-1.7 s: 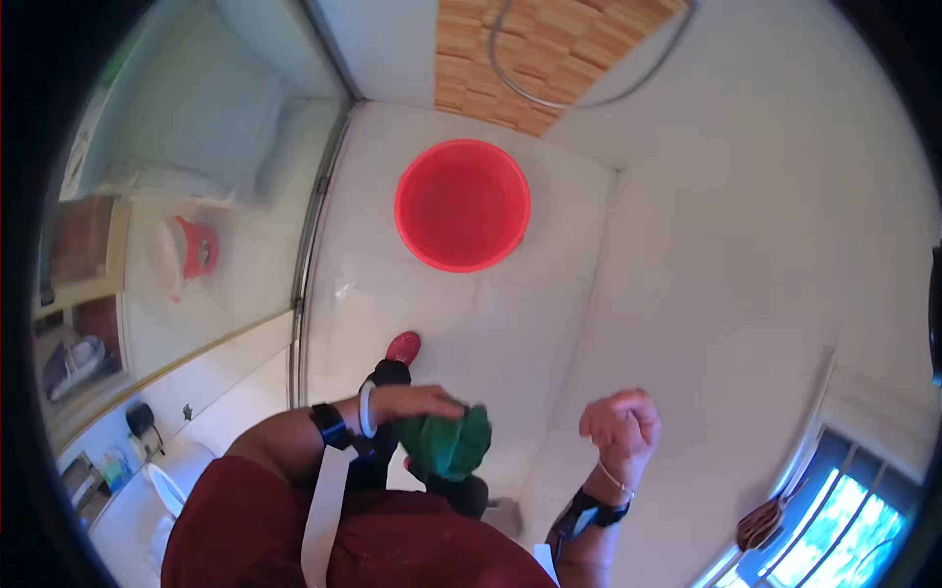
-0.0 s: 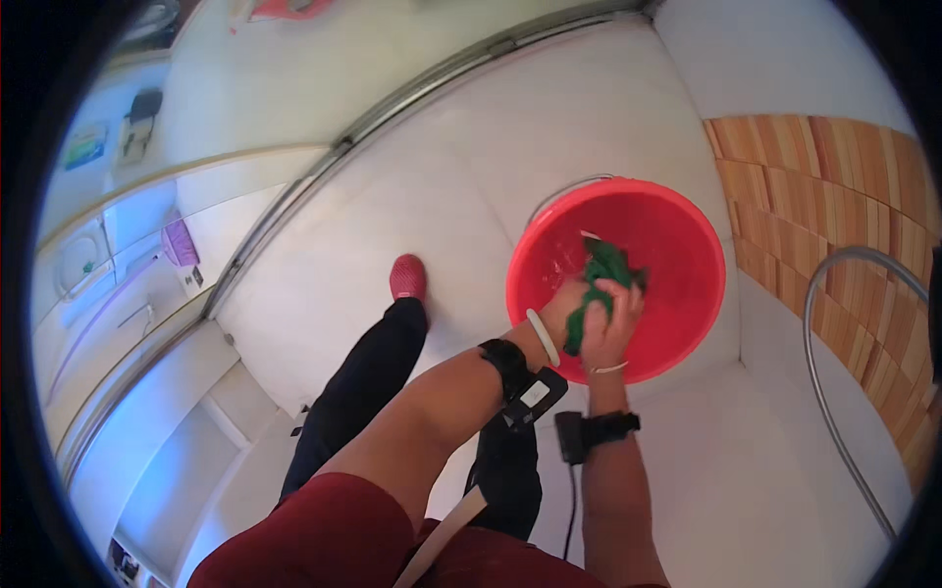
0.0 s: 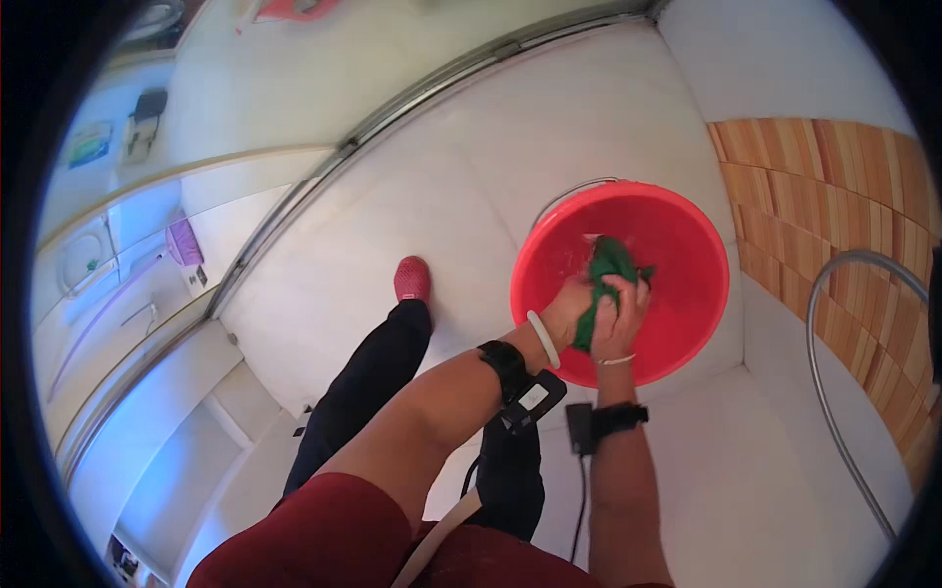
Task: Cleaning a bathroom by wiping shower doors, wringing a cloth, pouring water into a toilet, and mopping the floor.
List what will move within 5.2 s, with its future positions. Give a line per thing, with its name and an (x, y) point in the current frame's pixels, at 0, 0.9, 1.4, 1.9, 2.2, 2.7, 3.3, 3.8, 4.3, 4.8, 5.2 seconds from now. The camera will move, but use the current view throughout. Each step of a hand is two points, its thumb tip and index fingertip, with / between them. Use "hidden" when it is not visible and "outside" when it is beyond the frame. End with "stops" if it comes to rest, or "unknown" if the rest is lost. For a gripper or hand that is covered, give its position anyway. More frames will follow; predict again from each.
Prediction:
green cloth: (609, 279) (587, 273) (595, 326) (591, 274) (581, 319) (616, 325) (609, 345) (610, 351) (613, 364) (654, 413) (643, 397)
left hand: (610, 291)/(617, 290) (572, 276)/(584, 273) (571, 275)/(582, 280) (573, 280)/(578, 264) (561, 267)/(582, 280) (593, 305)/(623, 316) (604, 338)/(617, 345) (623, 324)/(610, 325) (592, 313)/(617, 323) (643, 439)/(662, 425) (625, 484)/(633, 479)
right hand: (606, 301)/(610, 282) (587, 300)/(591, 278) (649, 351)/(636, 321) (585, 302)/(602, 276) (589, 375)/(595, 344) (648, 313)/(627, 296) (678, 324)/(645, 303) (629, 325)/(634, 308) (641, 378)/(663, 366) (689, 334)/(666, 351) (648, 340)/(655, 372)

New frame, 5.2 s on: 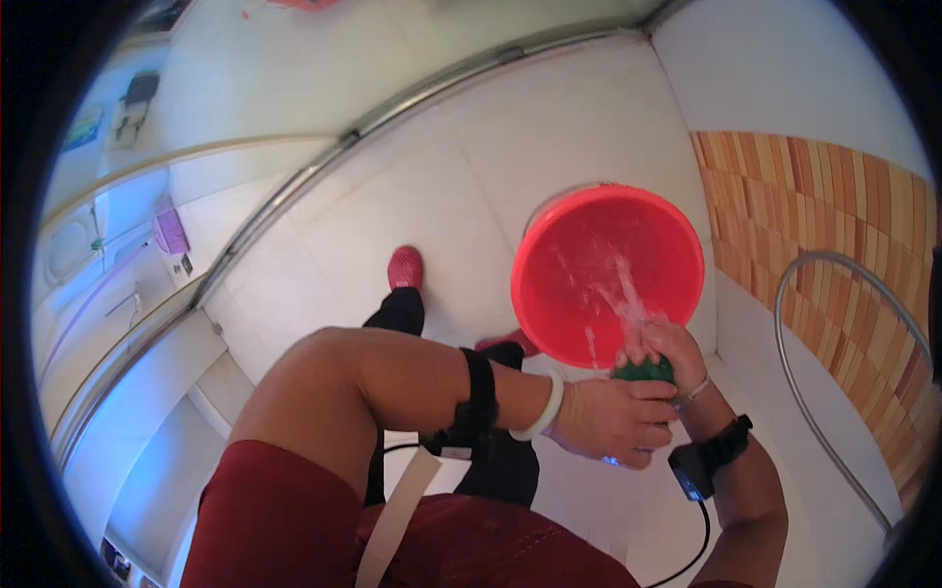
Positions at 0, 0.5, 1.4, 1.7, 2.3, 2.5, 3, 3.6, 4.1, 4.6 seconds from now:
green cloth: (645, 373) (617, 378) (609, 374) (539, 355) (458, 387) (421, 367) (430, 220) (348, 142) (297, 153) (313, 139)
left hand: (629, 452)/(636, 447) (611, 427)/(617, 423) (605, 435)/(619, 432) (509, 324)/(522, 292) (427, 348)/(439, 294) (407, 329)/(391, 272) (250, 250)/(246, 229) (210, 192)/(214, 179) stops
right hand: (649, 324)/(655, 353) (607, 342)/(609, 359) (609, 343)/(602, 344) (568, 410)/(579, 379) (458, 339)/(471, 294) (457, 339)/(446, 302) (456, 199)/(471, 184) (359, 133)/(382, 122) (312, 153)/(334, 129) (324, 137)/(345, 116)

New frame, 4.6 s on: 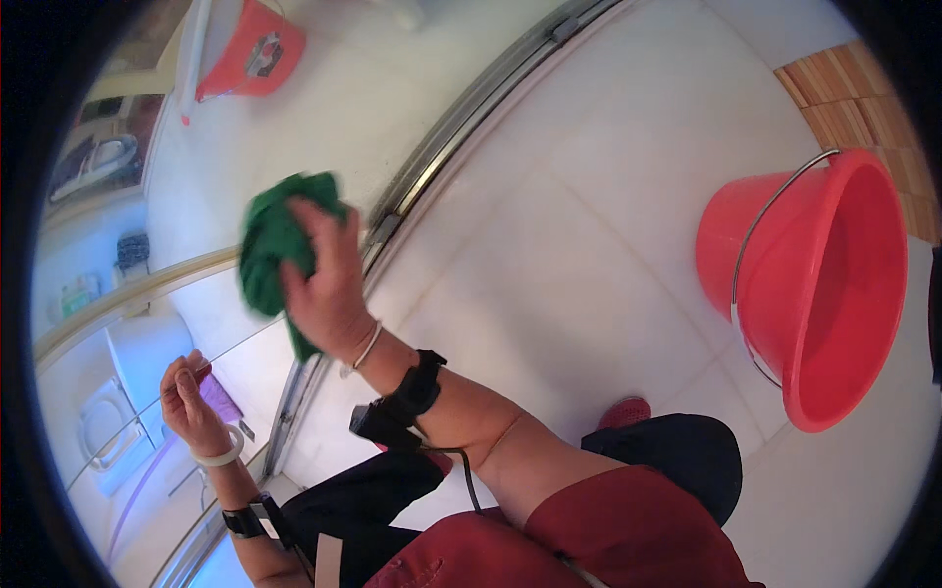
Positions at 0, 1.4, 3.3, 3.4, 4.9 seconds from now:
green cloth: (284, 247) (440, 181) (447, 191) (460, 173) (393, 232)
left hand: (180, 374)/(183, 357) (188, 373)/(192, 363) (206, 445)/(214, 439) (206, 447)/(215, 441) (174, 380)/(194, 370)
right hand: (303, 237)/(323, 187) (446, 160)/(459, 149) (444, 180)/(452, 166) (472, 146)/(481, 134) (400, 207)/(412, 186)

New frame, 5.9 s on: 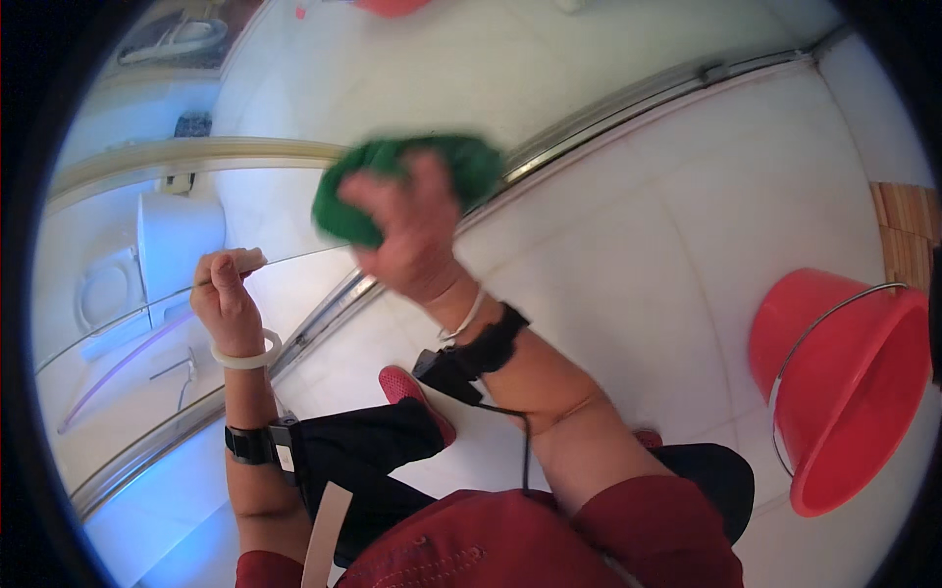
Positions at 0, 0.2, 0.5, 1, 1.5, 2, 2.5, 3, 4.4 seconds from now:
green cloth: (397, 179) (465, 191) (486, 138) (459, 199) (463, 222) (429, 230) (384, 218) (377, 199) (275, 533)
left hand: (217, 256)/(241, 258) (220, 256)/(244, 258) (227, 251)/(249, 251) (227, 247)/(250, 247) (233, 247)/(254, 249) (220, 259)/(244, 256) (231, 260)/(248, 263) (241, 251)/(259, 250) (241, 506)/(271, 496)
right hand: (364, 214)/(350, 183) (460, 211)/(462, 180) (477, 138)/(510, 106) (447, 200)/(467, 176) (477, 211)/(483, 190) (449, 207)/(471, 191) (378, 235)/(378, 204) (373, 213)/(391, 168) (870, 384)/(879, 336)

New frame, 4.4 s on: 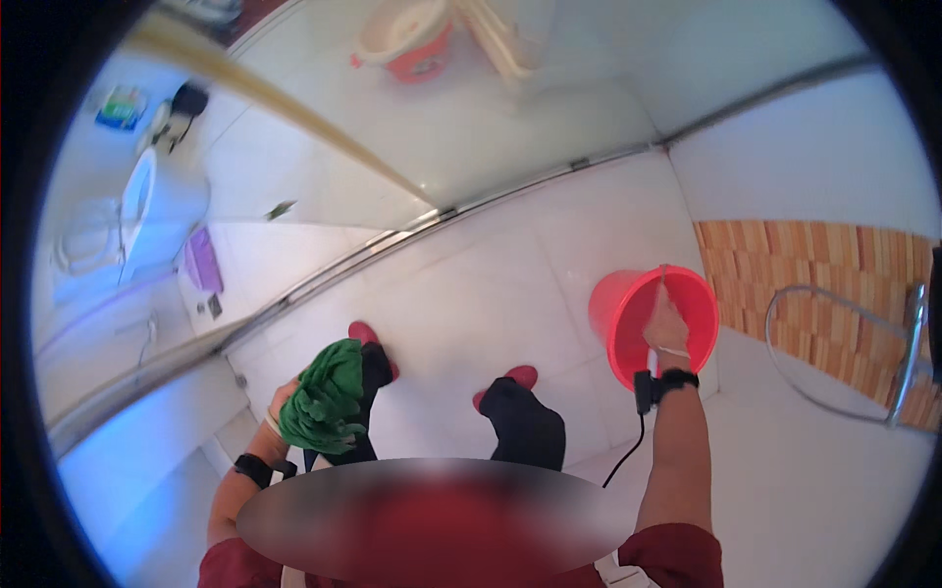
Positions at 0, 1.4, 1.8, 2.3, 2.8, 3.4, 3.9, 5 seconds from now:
green cloth: (327, 397) (255, 491) (295, 516) (260, 418) (241, 370) (225, 300) (236, 302) (245, 287)
large red bucket with metal handle: (658, 325) (330, 257) (287, 197) (291, 153) (289, 183) stops
left hand: (303, 380)/(329, 368) (244, 494)/(247, 478) (284, 518)/(289, 500) (257, 434)/(260, 419) (236, 385)/(248, 373) (276, 358)/(282, 350) (261, 374)/(265, 363) (268, 372)/(272, 362)
right hand: (656, 316)/(661, 293) (332, 233)/(344, 238) (283, 180)/(287, 179) (290, 154)/(291, 148) (235, 362)/(242, 358) (235, 296)/(234, 295) (240, 298)/(240, 293) (251, 280)/(252, 277)

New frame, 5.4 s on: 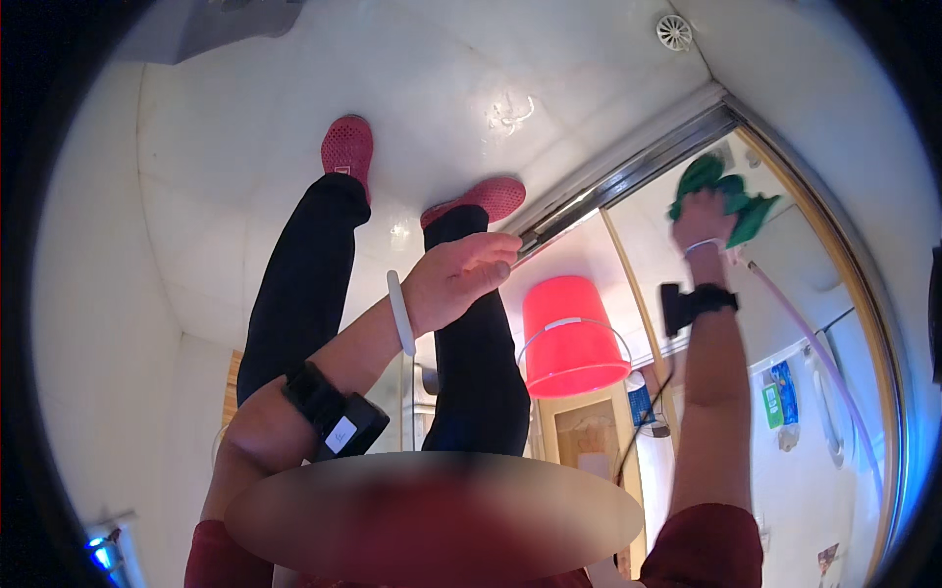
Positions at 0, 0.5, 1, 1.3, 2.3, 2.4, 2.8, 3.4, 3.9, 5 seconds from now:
green cloth: (721, 197) (733, 134) (642, 175) (694, 121) (536, 233) (527, 260) (660, 269) (626, 296) (722, 436) (494, 547)
left hand: (505, 266)/(513, 245) (497, 295)/(509, 269) (508, 279)/(517, 255) (509, 289)/(517, 266) (509, 291)/(516, 273) (511, 289)/(517, 271) (509, 309)/(513, 292) (510, 312)/(515, 298) (424, 304)/(421, 287) (509, 561)/(502, 531)
right hand: (675, 226)/(679, 208) (694, 155)/(709, 133) (649, 171)/(652, 171) (681, 139)/(683, 135) (538, 258)/(540, 240) (536, 281)/(541, 265) (663, 297)/(660, 278) (655, 307)/(647, 286) (718, 475)/(727, 431) (453, 562)/(510, 531)

